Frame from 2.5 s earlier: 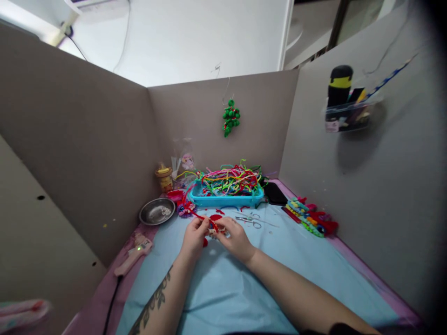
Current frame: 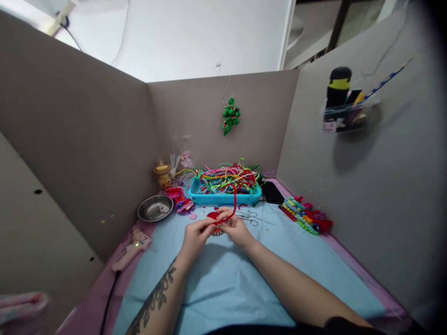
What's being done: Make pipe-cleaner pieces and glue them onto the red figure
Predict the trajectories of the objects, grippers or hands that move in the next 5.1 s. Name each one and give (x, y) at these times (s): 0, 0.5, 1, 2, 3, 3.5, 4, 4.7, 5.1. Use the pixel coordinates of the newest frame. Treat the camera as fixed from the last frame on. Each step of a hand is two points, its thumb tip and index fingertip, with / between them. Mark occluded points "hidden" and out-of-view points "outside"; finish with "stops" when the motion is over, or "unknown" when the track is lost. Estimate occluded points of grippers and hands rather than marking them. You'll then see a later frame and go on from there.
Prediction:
red pipe cleaner: (226, 219) (221, 212) (199, 220) (199, 218) (190, 205) (203, 202) (203, 205) (204, 217) (206, 208)
left hand: (215, 226)/(217, 224) (215, 223)/(216, 224) (213, 221)/(212, 220) (214, 223)/(215, 223) (206, 210)/(206, 215) (218, 206)/(219, 209) (212, 208)/(214, 209) (214, 216)/(216, 219) (210, 207)/(209, 213)
right hand: (217, 224)/(219, 222) (218, 221)/(217, 222) (219, 223)/(213, 223) (220, 221)/(218, 225) (218, 212)/(216, 210) (221, 202)/(222, 207) (221, 208)/(218, 212) (220, 215)/(218, 217) (218, 212)/(215, 208)

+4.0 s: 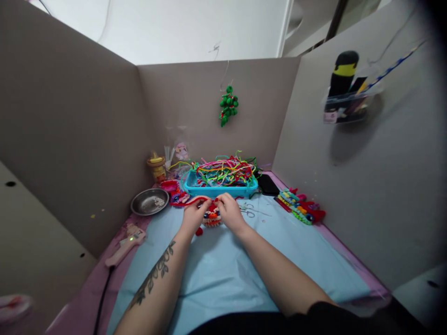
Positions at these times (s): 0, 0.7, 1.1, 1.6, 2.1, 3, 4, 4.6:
red pipe cleaner: (200, 198) (200, 210) (203, 201) stops
left hand: (209, 201)/(211, 202) (210, 209)/(213, 212) (207, 200)/(206, 206) (211, 202)/(210, 204) (210, 201)/(211, 203) (208, 204)/(209, 206) (209, 204)/(212, 202) (209, 204)/(210, 207)

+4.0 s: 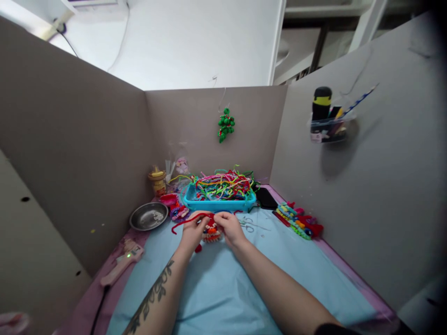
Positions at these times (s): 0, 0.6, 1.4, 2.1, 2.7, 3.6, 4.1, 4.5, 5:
left hand: (209, 218)/(212, 216) (209, 218)/(210, 221) (210, 216)/(211, 218) (209, 218)/(210, 217) (212, 222)/(211, 226) (211, 224)/(211, 228) (209, 222)/(203, 230) (208, 217)/(204, 226) (208, 215)/(208, 220)
right hand: (213, 218)/(215, 222) (212, 220)/(214, 225) (211, 218)/(210, 219) (215, 217)/(214, 222) (214, 225)/(211, 228) (212, 232)/(217, 234) (212, 229)/(214, 232) (215, 221)/(210, 223) (211, 220)/(210, 221)

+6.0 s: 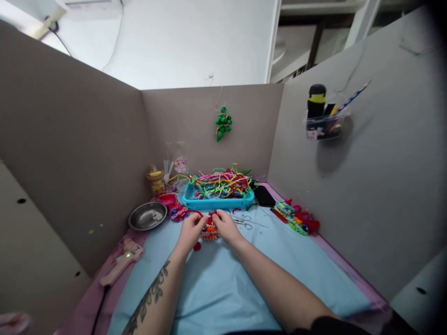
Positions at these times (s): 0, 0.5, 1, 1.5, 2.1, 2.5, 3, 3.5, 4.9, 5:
right hand: (213, 214)/(214, 221) (211, 221)/(211, 226) (210, 227)/(210, 231) (207, 221)/(208, 225) (210, 220)/(210, 225) (212, 224)/(212, 229) (212, 225)/(213, 229) (210, 216)/(211, 221) stops

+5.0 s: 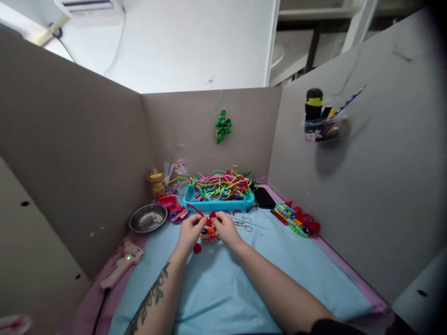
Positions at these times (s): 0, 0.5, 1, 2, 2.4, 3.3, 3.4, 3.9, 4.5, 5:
left hand: (207, 218)/(206, 224) (207, 222)/(208, 227) (206, 220)/(206, 226) (208, 218)/(208, 221) (207, 219)/(203, 228) (207, 226)/(203, 234) (208, 226)/(202, 234) (209, 221)/(204, 231) (211, 225)/(203, 234) (206, 217)/(205, 224)

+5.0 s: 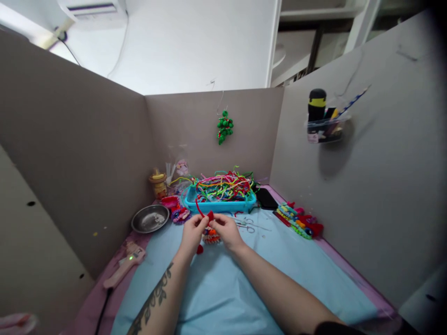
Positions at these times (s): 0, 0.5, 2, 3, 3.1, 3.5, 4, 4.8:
left hand: (209, 218)/(208, 224) (209, 218)/(207, 226) (209, 221)/(210, 224) (208, 220)/(210, 221) (208, 221)/(210, 222) (209, 219)/(208, 216) (207, 218)/(206, 218) (210, 232)/(211, 238)
right hand: (209, 222)/(207, 218) (215, 219)/(215, 224) (212, 224)/(216, 229) (212, 220)/(216, 227) (212, 221)/(215, 227) (212, 220)/(216, 227) (211, 221)/(215, 227) (214, 230)/(218, 235)

